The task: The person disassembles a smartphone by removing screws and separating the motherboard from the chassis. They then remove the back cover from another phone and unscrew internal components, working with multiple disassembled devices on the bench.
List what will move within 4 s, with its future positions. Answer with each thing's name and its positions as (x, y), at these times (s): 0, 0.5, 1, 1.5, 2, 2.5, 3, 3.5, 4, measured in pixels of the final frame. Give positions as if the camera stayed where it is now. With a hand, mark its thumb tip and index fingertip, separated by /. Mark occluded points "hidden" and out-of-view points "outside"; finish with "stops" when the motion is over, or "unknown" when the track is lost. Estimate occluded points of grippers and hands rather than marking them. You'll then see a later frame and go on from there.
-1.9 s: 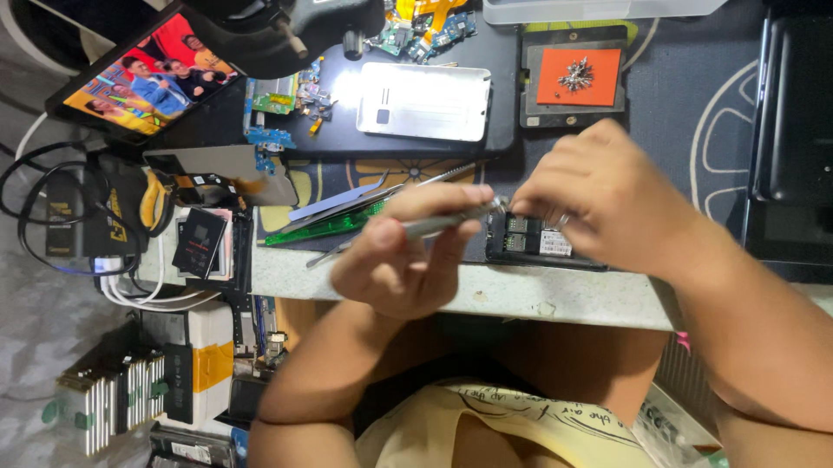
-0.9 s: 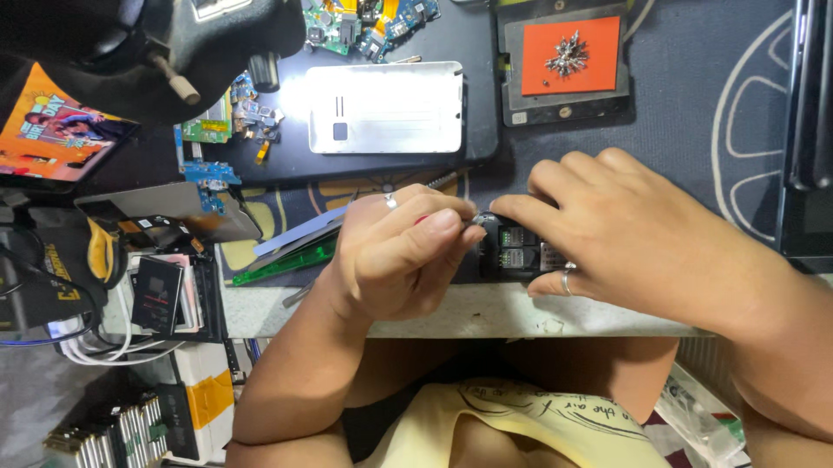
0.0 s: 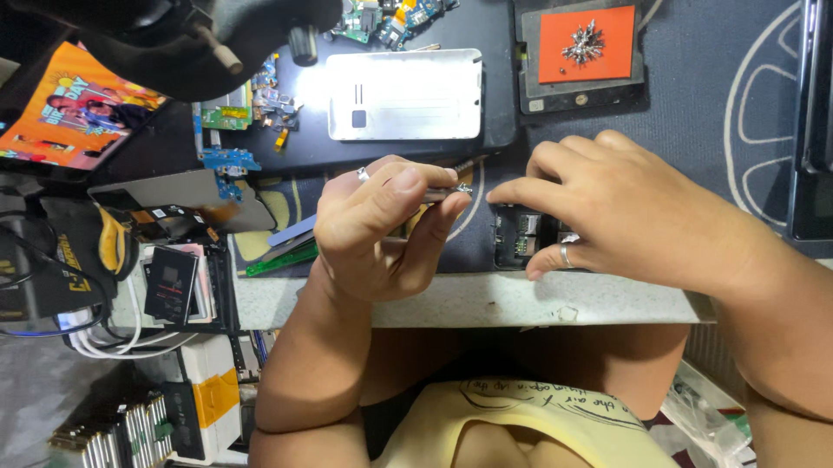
silver precision screwdriver with red cap: (436, 194) (425, 191) (427, 191) (427, 193) (431, 191) (428, 191) (461, 199) (460, 189) (452, 199)
left hand: (461, 198)/(429, 159) (456, 192)/(419, 143) (454, 194)/(417, 157) (456, 192)/(414, 158) (458, 191)/(417, 162) (455, 194)/(415, 161) (480, 198)/(453, 167) (491, 200)/(482, 174) (469, 195)/(443, 165)
right hand: (533, 283)/(489, 195) (530, 275)/(493, 207) (502, 215)/(510, 199) (488, 216)/(497, 201) (488, 216)/(489, 203) (485, 220)/(490, 201) (521, 250)/(483, 208) (517, 245)/(492, 212) (537, 232)/(465, 209)

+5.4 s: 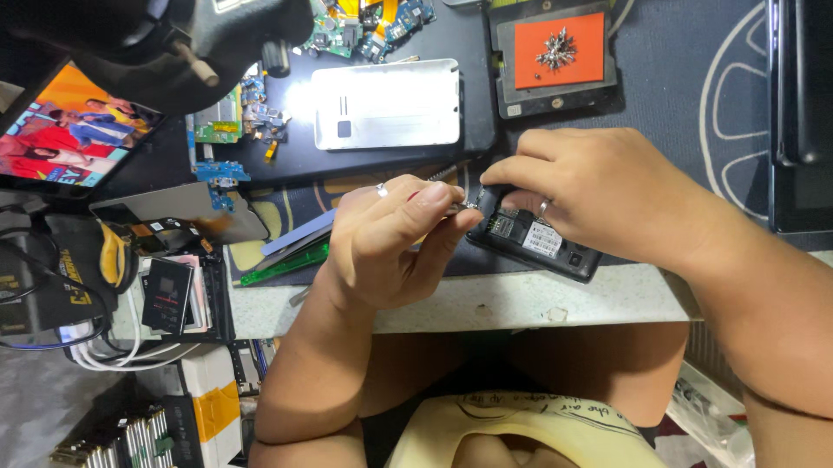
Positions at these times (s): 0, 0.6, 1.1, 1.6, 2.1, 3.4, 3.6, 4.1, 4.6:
silver precision screwdriver with red cap: (452, 208) (461, 188) (460, 181) (464, 175) (467, 170) (467, 179) (465, 173) (481, 166) hidden
left hand: (472, 211)/(439, 184) (480, 195)/(454, 163) (487, 192)/(475, 166) (486, 195)/(495, 161) (487, 195)/(495, 156) (493, 201)/(499, 163) (504, 201)/(492, 158) (498, 200)/(500, 166) (505, 209)/(511, 167)
right hand: (509, 209)/(496, 179) (509, 202)/(520, 174) (514, 203)/(520, 172) (515, 204)/(524, 175) (512, 206)/(517, 175) (501, 209)/(511, 184) stops

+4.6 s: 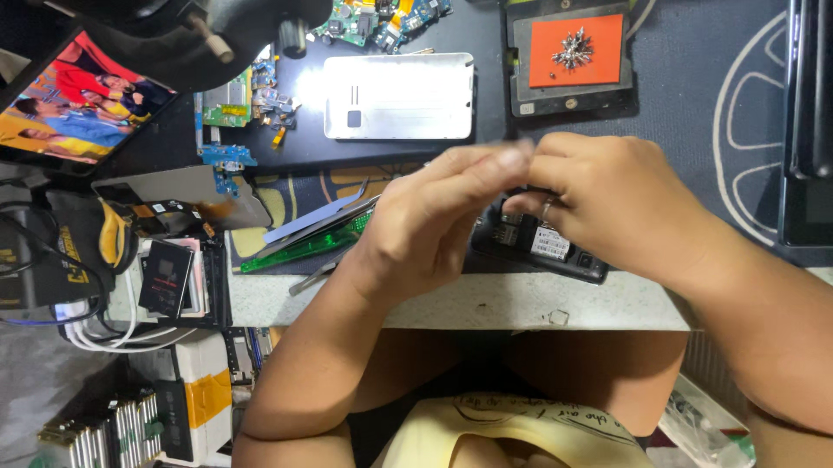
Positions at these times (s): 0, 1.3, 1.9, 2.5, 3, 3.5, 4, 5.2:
silver precision screwdriver with red cap: hidden (435, 172) (440, 179) (446, 186) (441, 183) hidden hidden (439, 186)
left hand: (510, 207)/(519, 162) (486, 189)/(493, 166) (481, 180)/(491, 165) (497, 192)/(506, 190) (511, 204)/(518, 178) (501, 193)/(488, 170) (498, 205)/(491, 173) (478, 192)/(406, 150)
right hand: (517, 205)/(521, 181) (596, 107)/(625, 95) (578, 168)/(572, 143) (537, 158)/(543, 145) (585, 82)/(617, 107) (664, 80)/(710, 93) (580, 140)/(617, 134) (509, 212)/(516, 197)

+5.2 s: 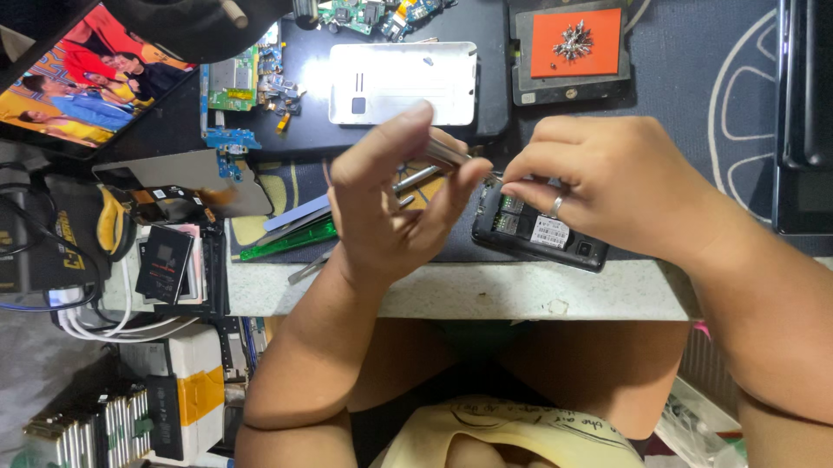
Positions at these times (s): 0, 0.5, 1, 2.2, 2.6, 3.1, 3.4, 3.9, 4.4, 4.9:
silver precision screwdriver with red cap: (446, 156) (442, 146) (473, 189) (481, 173) (495, 181) (498, 187) (501, 180) (489, 171) (504, 189) (503, 206)
black phone without back cover: (543, 224) (542, 219) (552, 214) (551, 219) (553, 218) (553, 217) (551, 220) (552, 223) (567, 229) (571, 234)
left hand: (483, 166)/(416, 116) (475, 147)/(411, 104) (495, 186)/(473, 164) (499, 201)/(508, 161) (491, 203)/(521, 171) (489, 207)/(527, 177) (495, 208)/(532, 169) (508, 197)/(519, 154) (507, 197)/(529, 166) (516, 207)/(531, 180)
right hand: (510, 195)/(517, 181) (506, 233)/(517, 168) (519, 236)/(534, 158) (522, 237)/(529, 161) (522, 236)/(532, 160) (527, 231)/(534, 163) (523, 233)/(530, 164) (526, 232)/(540, 161) (535, 241)/(549, 159) (532, 238)/(548, 151)

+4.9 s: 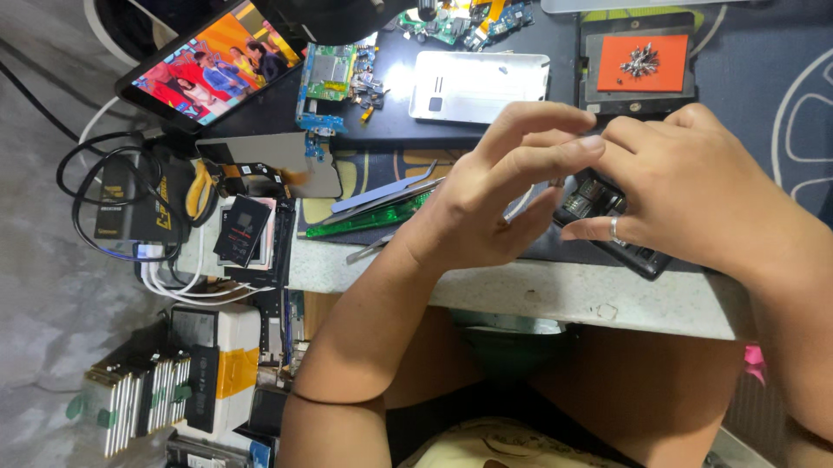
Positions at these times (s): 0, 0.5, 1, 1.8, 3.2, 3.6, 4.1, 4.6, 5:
silver precision screwdriver with red cap: (557, 178) (557, 176) (554, 178) (564, 167) (505, 149) (496, 139) (518, 158) (543, 174) (534, 160)
black phone without back cover: (614, 222) (616, 212) (618, 208) (643, 202) (634, 208) (596, 243) (589, 221) (617, 204) (619, 200)
left hand: (567, 185)/(587, 148) (560, 182)/(595, 139) (561, 180)/(579, 144) (558, 175)/(582, 132) (528, 157)/(479, 112) (518, 150)/(464, 110) (536, 157)/(501, 121) (561, 187)/(548, 144) (552, 165)/(533, 130)
right hand: (573, 234)/(597, 154) (572, 234)/(594, 155) (573, 234)/(600, 158) (573, 225)/(589, 159) (570, 222)/(604, 161) (589, 265)/(544, 235) (553, 291)/(560, 156) (627, 276)/(566, 163) (604, 254)/(589, 143)

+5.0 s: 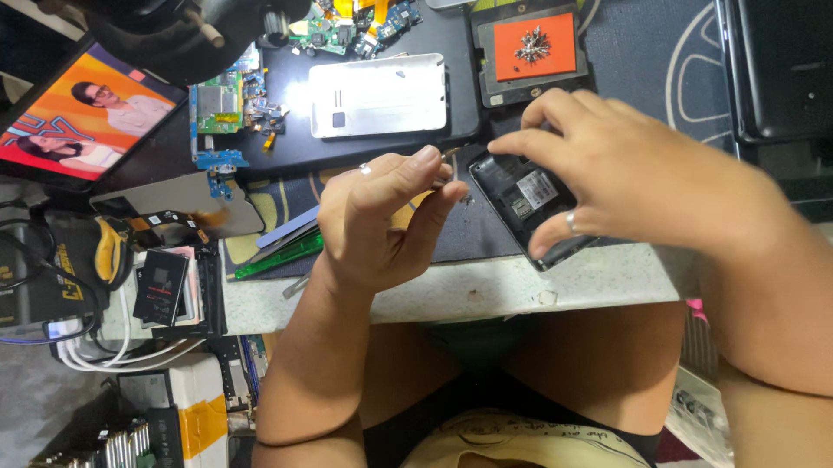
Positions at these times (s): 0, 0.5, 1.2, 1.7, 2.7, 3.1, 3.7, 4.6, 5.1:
silver precision screwdriver with red cap: (439, 181) (444, 172) hidden hidden hidden hidden hidden hidden (488, 194)
black phone without back cover: (534, 204) (525, 218) (525, 219) (530, 220) (534, 218) (531, 218) (552, 215) stops
left hand: (462, 180)/(427, 155) (454, 173)/(433, 149) (467, 196)/(470, 164) (479, 205)/(486, 165) (482, 204)/(497, 169) (476, 201)/(487, 163) (479, 194)/(484, 163) (479, 194)/(489, 162) (478, 193)/(491, 159)
right hand: (539, 250)/(502, 142) (511, 255)/(491, 167) (525, 263)/(499, 178) (528, 261)/(494, 178) (521, 258)/(497, 183) (520, 259)/(491, 179) (530, 176)/(524, 140) (565, 119)/(581, 110) (525, 208)/(515, 180)

